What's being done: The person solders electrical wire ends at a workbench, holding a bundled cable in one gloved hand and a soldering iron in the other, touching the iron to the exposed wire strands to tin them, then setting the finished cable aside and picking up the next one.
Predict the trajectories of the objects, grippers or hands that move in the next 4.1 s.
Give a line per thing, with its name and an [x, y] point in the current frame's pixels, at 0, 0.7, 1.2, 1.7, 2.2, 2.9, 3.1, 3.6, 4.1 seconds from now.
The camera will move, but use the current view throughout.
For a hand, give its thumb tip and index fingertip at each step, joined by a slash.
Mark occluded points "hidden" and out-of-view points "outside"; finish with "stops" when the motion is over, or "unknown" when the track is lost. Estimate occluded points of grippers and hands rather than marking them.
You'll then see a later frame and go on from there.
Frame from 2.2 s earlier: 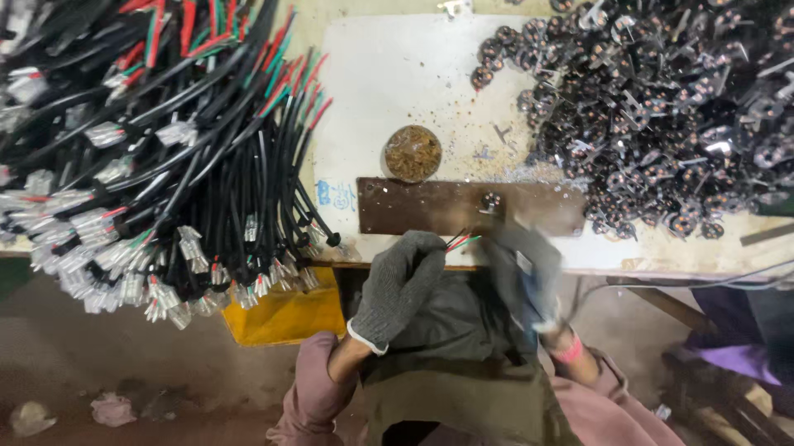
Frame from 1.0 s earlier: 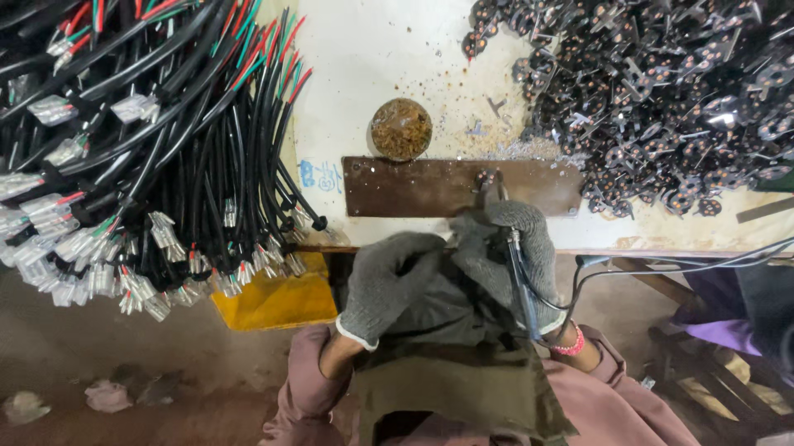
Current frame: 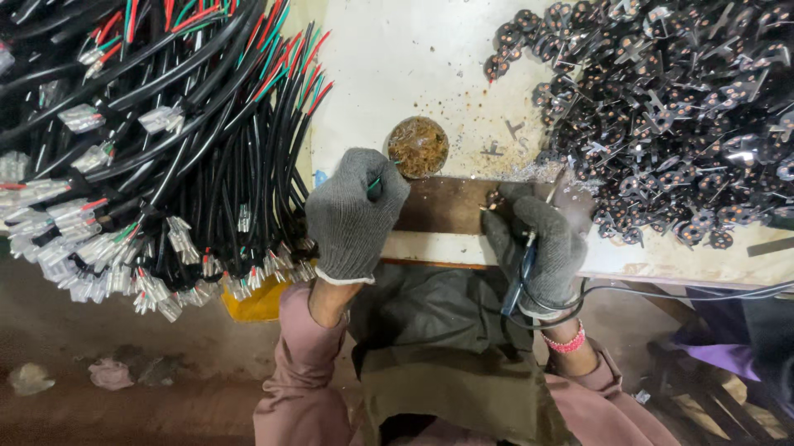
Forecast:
soldering iron with blue handle: [531, 245] [530, 284] [516, 285] [516, 282] [520, 282] [513, 282] [515, 281] [574, 268] [541, 266]
black cable with red and green wires: [362, 204] [398, 252] [400, 253] stops
small round black switch part with metal tab: [493, 198] [464, 211] stops
left hand: [391, 172]/[381, 171] [452, 230]/[448, 223] [455, 232]/[451, 222] [462, 224]/[455, 218] [461, 225]/[457, 214] [463, 224]/[457, 219] [462, 225]/[458, 217] [459, 227]/[457, 215] [460, 230]/[447, 228]
right hand: [493, 223]/[528, 209] [503, 270]/[510, 252] [492, 266]/[496, 253] [493, 266]/[497, 252] [491, 266]/[496, 251] [489, 269]/[496, 252] [486, 266]/[493, 250] [540, 256]/[535, 265] [515, 250]/[521, 246]

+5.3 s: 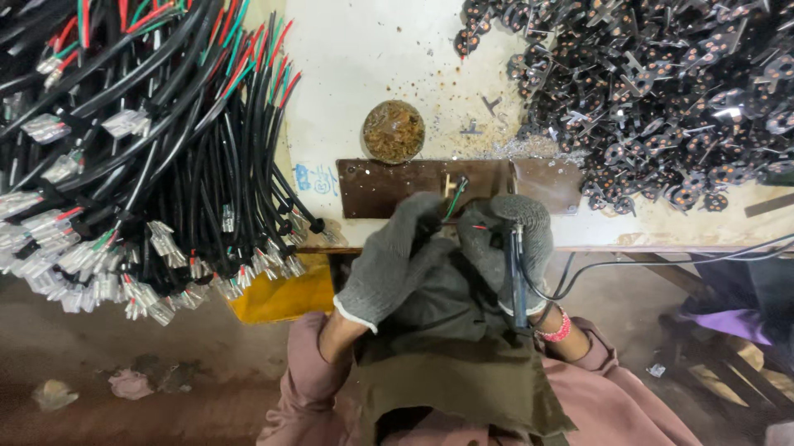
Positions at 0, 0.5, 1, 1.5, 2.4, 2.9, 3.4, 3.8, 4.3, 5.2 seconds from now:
soldering iron with blue handle: [517, 245] [524, 256] [506, 258] [519, 239] [518, 237] [517, 234] [516, 238] [525, 237] [541, 232] [499, 244]
black cable with red and green wires: [422, 238] [418, 238] [416, 238] [425, 240] [421, 237] [422, 237] [424, 236] [424, 233] [334, 181] [402, 235]
small round black switch part with metal tab: [460, 183] [445, 187] [453, 205] [445, 181] [461, 195] [461, 195] [463, 194] [464, 191] [326, 106] [450, 201]
left hand: [446, 238]/[437, 207] [440, 237]/[442, 224] [441, 240]/[445, 238] [444, 243]/[445, 222] [443, 237]/[446, 224] [441, 234]/[444, 223] [446, 230]/[443, 219] [451, 229]/[449, 220] [353, 154]/[353, 153] [432, 226]/[435, 207]
right hand: [463, 230]/[488, 210] [472, 232]/[485, 212] [477, 242]/[476, 225] [467, 230]/[495, 195] [465, 234]/[501, 200] [465, 234]/[496, 204] [470, 227]/[495, 201] [473, 223]/[504, 198] [497, 214]/[521, 199] [457, 218]/[473, 199]

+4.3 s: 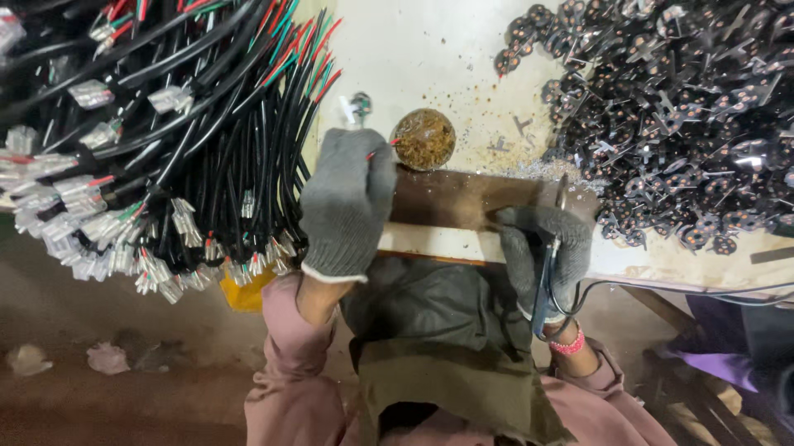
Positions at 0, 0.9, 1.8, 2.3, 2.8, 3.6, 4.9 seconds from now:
soldering iron with blue handle: [551, 254] [509, 261] [507, 253] [516, 285] [512, 282] [502, 290] [581, 314]
black cable with red and green wires: [356, 180] [414, 241] [406, 239] [405, 243] [404, 243] [402, 250] [389, 243]
small round black switch part with metal tab: [359, 105] [465, 213] [466, 211] [465, 213] [464, 212] [466, 216] [444, 212]
left hand: [378, 155]/[379, 154] [445, 235]/[451, 217] [456, 225]/[454, 213] [459, 226]/[455, 215] [463, 223]/[455, 220] [459, 227]/[456, 225] [440, 221]/[436, 219]
right hand: [509, 231]/[536, 219] [469, 231]/[489, 214] [463, 234]/[482, 211] [485, 270]/[497, 255] [484, 265]/[492, 257] [484, 280]/[485, 261] [531, 262]/[539, 246]

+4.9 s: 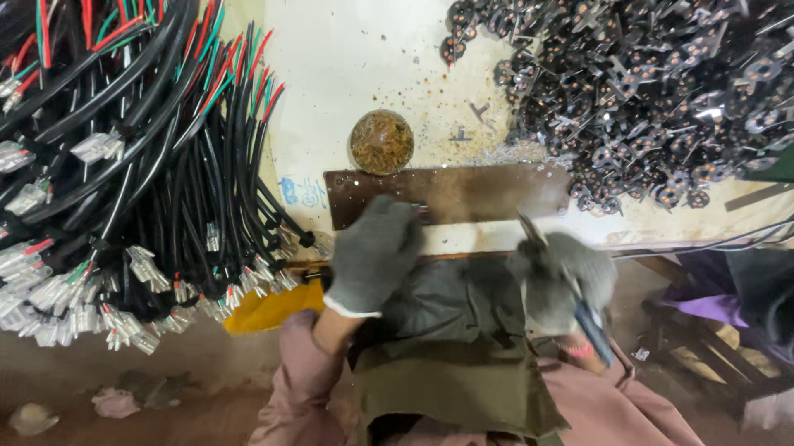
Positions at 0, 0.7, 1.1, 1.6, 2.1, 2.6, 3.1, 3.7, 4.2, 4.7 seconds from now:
soldering iron with blue handle: [571, 287] [534, 235] [519, 227] [544, 233] [537, 230] [538, 218] [533, 226] [511, 252] [514, 277] [500, 261]
small round black switch part with metal tab: [419, 209] [406, 203] [405, 204] [429, 208] [443, 253] hidden hidden hidden hidden hidden
small round black switch part with metal tab: hidden [480, 196] [483, 184] [481, 166] [485, 157] stops
left hand: [417, 219]/[412, 217] [400, 210]/[397, 213] [401, 214]/[398, 217] [427, 219]/[417, 220] [405, 266]/[405, 241] [363, 231]/[351, 213] [387, 285]/[386, 262] [425, 249]/[422, 238] [435, 256]/[430, 241] [427, 260]/[425, 247]
right hand: [514, 243]/[520, 226] [501, 199]/[511, 188] [481, 204]/[501, 186] [508, 210]/[512, 193] [499, 207]/[526, 189] [502, 200]/[524, 184] [493, 214]/[499, 201] [471, 232]/[489, 204] [456, 259]/[481, 238] [457, 267]/[471, 241]

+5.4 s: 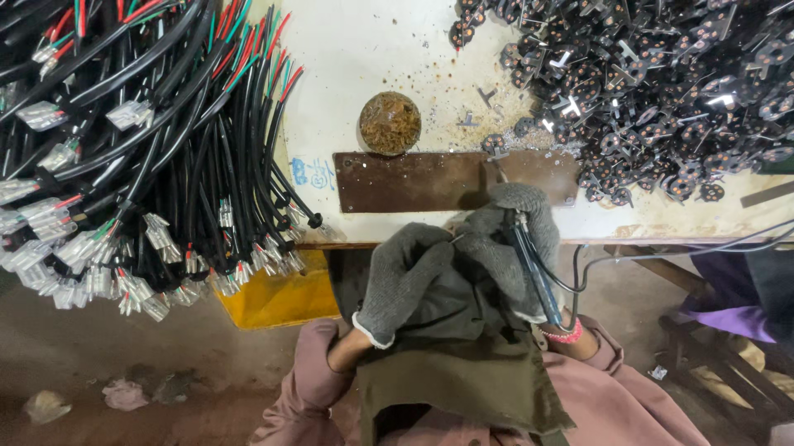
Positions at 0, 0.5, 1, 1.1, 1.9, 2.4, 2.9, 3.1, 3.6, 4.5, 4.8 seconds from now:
soldering iron with blue handle: [522, 242] [519, 207] [486, 225] [500, 229] [503, 263] [505, 260] [499, 262] [501, 262] [500, 257] [505, 220] [502, 247]
black cable with red and green wires: [418, 250] [344, 204] [387, 232] [385, 233] [390, 238] [390, 235] [390, 238] [391, 236] [390, 236] [382, 237] [383, 232]
small round black switch part with metal tab: [493, 145] [482, 159] [445, 191] [445, 190] [448, 192] [447, 189] [447, 191] [448, 191] [445, 191] [429, 195] [426, 191]
left hand: [442, 252]/[444, 243] [369, 163]/[364, 168] [430, 209]/[424, 199] [434, 208]/[428, 198] [444, 209]/[439, 196] [447, 206]/[440, 199] [444, 209]/[441, 201] [444, 207]/[439, 199] [446, 205]/[438, 200] [430, 211]/[417, 208] [429, 206]/[414, 204]
right hand: [469, 244]/[495, 210] [478, 176]/[501, 161] [450, 211]/[468, 184] [461, 229]/[479, 192] [478, 257]/[484, 238] [478, 252]/[483, 234] [475, 249]/[482, 233] [484, 244]/[488, 224] [471, 245]/[480, 228] [474, 209]/[493, 177] [469, 222]/[460, 203]

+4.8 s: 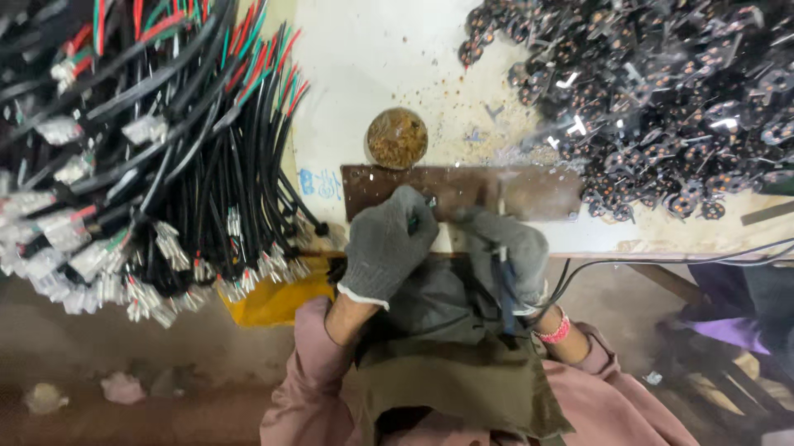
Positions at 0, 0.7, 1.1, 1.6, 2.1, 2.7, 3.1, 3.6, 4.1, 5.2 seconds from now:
soldering iron with blue handle: [504, 258] [510, 244] [524, 249] [519, 248] [513, 260] [513, 239] [515, 238] [509, 240] [533, 249] [504, 242]
black cable with red and green wires: [387, 240] [411, 240] [411, 245] [404, 248] [401, 243] [414, 245] [413, 241] [427, 243] [333, 216] [400, 239]
small round black switch part with metal tab: [431, 201] [445, 196] [434, 205] [420, 205] [411, 192] [431, 201] [429, 197] [445, 200] [325, 162] [448, 209]
left hand: [433, 215]/[418, 213] [435, 228]/[420, 212] [438, 242]/[437, 232] [431, 245]/[432, 232] [433, 233]/[430, 223] [440, 237]/[438, 228] [438, 236]/[438, 228] [454, 235]/[454, 228] [373, 186]/[372, 182] [440, 230]/[441, 214]
right hand: [472, 232]/[464, 213] [457, 236]/[472, 217] [462, 233]/[492, 208] [467, 242]/[474, 221] [464, 239]/[494, 217] [462, 229]/[493, 201] [472, 220]/[503, 203] [475, 223]/[501, 211] [494, 225]/[523, 218] [462, 222]/[480, 206]

